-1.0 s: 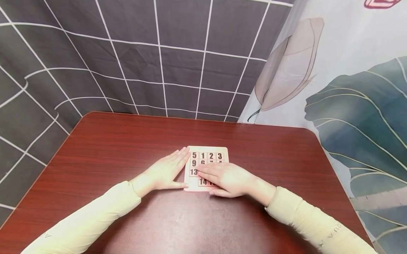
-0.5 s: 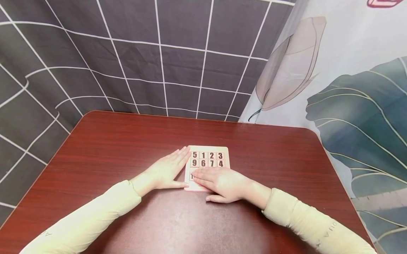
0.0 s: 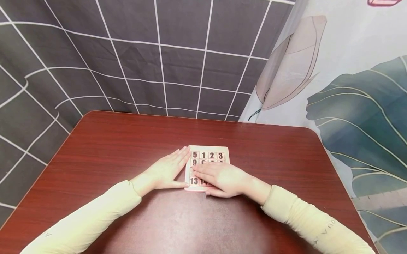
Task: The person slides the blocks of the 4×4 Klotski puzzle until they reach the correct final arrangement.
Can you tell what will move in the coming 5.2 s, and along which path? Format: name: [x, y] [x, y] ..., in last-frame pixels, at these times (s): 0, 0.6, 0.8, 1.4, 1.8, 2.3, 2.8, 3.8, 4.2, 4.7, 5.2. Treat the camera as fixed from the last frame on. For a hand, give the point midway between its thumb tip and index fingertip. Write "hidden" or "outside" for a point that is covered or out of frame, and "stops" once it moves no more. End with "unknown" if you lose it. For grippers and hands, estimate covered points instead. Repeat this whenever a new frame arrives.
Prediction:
number 9 tile: [195, 162] [194, 164] [194, 170] stops
number 5 tile: [195, 155] [195, 155] [195, 155] [195, 155] [195, 157] [195, 163] stops
number 1 tile: [203, 155] [203, 155] [203, 155] [203, 155] [203, 155] [203, 155] [203, 155] [195, 155] stops
number 2 tile: [212, 155] [212, 155] [212, 155] [212, 155] [212, 155] [212, 155] [212, 155] [212, 155] [208, 155] [203, 155] [204, 156]
right hand: [202, 184] [202, 176] [202, 182] [201, 171] [199, 169] [202, 174] [206, 166] [215, 166] [210, 166] [210, 166] [224, 167]

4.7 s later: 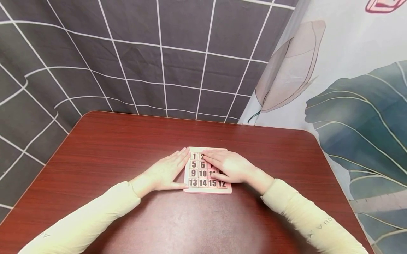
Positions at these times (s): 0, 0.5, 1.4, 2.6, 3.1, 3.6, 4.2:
number 3 tile: hidden [220, 157] [212, 158] stops
number 4 tile: hidden [221, 166] [221, 166] [220, 158] stops
number 8 tile: [221, 174] [221, 174] [221, 174] [221, 174] [221, 174] [221, 166] [221, 166]
right hand: [209, 167] [224, 169] [222, 170] [227, 168] [227, 185] [226, 176] [230, 196]

